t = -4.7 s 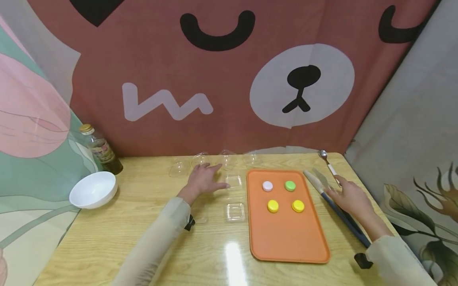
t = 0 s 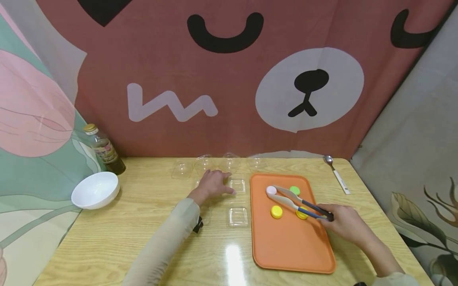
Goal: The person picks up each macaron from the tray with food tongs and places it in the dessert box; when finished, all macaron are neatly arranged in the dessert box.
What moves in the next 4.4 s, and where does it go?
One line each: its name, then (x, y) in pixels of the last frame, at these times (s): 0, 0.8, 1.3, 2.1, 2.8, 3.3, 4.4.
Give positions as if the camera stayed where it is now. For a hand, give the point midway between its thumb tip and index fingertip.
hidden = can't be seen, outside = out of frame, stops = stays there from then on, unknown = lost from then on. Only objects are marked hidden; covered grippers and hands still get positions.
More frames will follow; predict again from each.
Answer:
food tongs with blue handles: (303, 206) (302, 207) (300, 203) (289, 189) (274, 184) (272, 185) (267, 190)
pink macaron: (271, 191) (271, 191) (270, 187) (259, 174) (243, 172) (242, 173) (238, 184)
right hand: (318, 215) (318, 216) (316, 211) (305, 198) (288, 191) (286, 191) (281, 194)

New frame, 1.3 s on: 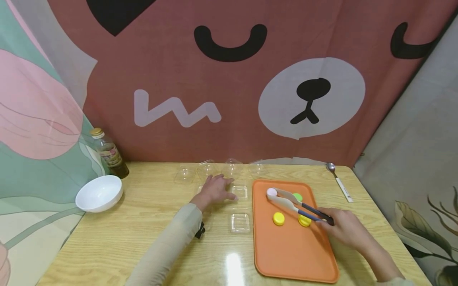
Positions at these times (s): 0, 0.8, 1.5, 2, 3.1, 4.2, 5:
food tongs with blue handles: (303, 209) (292, 195) (276, 189) (275, 190) (270, 195) (293, 191) (325, 201)
pink macaron: (272, 193) (261, 179) (245, 177) (244, 179) (240, 189) stops
left hand: (237, 188) (238, 189) (238, 189) (238, 188) (238, 188) (238, 188) (222, 180)
right hand: (318, 217) (307, 204) (290, 197) (288, 197) (283, 200) (307, 200) (338, 210)

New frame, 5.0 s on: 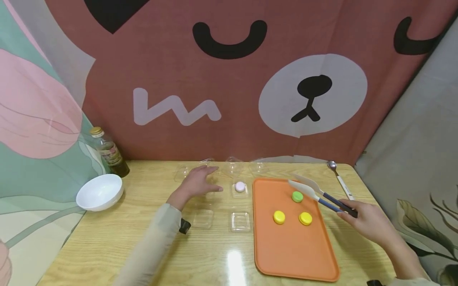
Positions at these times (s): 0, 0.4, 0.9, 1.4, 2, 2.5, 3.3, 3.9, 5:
food tongs with blue handles: (326, 199) (329, 206) (330, 211) (331, 213) (331, 214) (330, 213) (322, 201) (298, 190) (255, 182)
green macaron: (297, 196) (297, 196) (297, 196) (297, 196) (297, 195) (297, 195) (288, 184) (265, 175) (224, 173)
left hand: (222, 178) (205, 182) (204, 185) stops
right hand: (339, 209) (343, 216) (345, 221) (347, 223) (346, 224) (347, 223) (338, 209) (314, 196) (269, 187)

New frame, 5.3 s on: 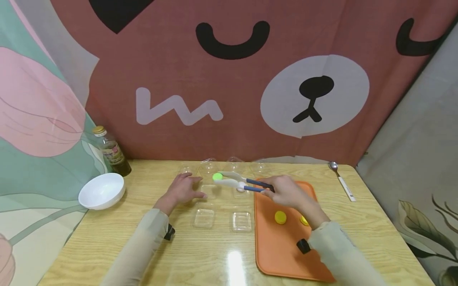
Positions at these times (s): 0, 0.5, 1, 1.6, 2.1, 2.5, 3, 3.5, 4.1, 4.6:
food tongs with blue handles: (248, 184) (239, 189) (236, 190) (237, 190) (238, 189) (263, 186) (296, 193) (310, 212) (316, 226) (317, 228)
green macaron: (218, 177) (210, 183) (207, 185) stops
left hand: (206, 187) (207, 187) (207, 187) (207, 187) (207, 187) (207, 187) (202, 184) (199, 199) (198, 213) (200, 215)
right hand: (261, 188) (251, 192) (248, 192) (248, 192) (251, 193) (275, 191) (310, 200) (326, 219) (334, 234) (334, 237)

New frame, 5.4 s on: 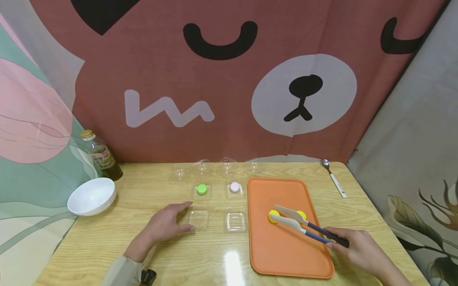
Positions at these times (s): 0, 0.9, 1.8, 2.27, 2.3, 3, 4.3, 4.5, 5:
food tongs with blue handles: (309, 229) (304, 225) (279, 202) (261, 200) (260, 200) (246, 205) (230, 214) stops
yellow macaron: (273, 216) (271, 212) (246, 192) (228, 193) (228, 193) (214, 200) (199, 213) stops
right hand: (326, 237) (322, 231) (296, 208) (277, 205) (276, 205) (260, 209) (243, 215) stops

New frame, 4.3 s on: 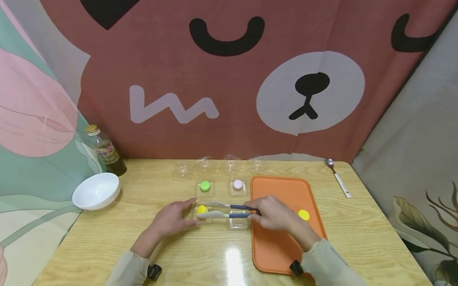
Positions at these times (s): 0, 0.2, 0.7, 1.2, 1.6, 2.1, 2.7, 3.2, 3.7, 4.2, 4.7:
food tongs with blue handles: (233, 211) (232, 212) (233, 212) (237, 208) (258, 199) (297, 203) (326, 217) (336, 230) (336, 234) stops
left hand: (200, 211) (200, 211) (200, 211) (200, 211) (200, 211) (200, 210) (217, 204) (233, 214) (234, 216) (235, 213) (235, 213)
right hand: (246, 214) (246, 214) (246, 214) (252, 211) (274, 205) (314, 211) (345, 228) (355, 240) (355, 244) stops

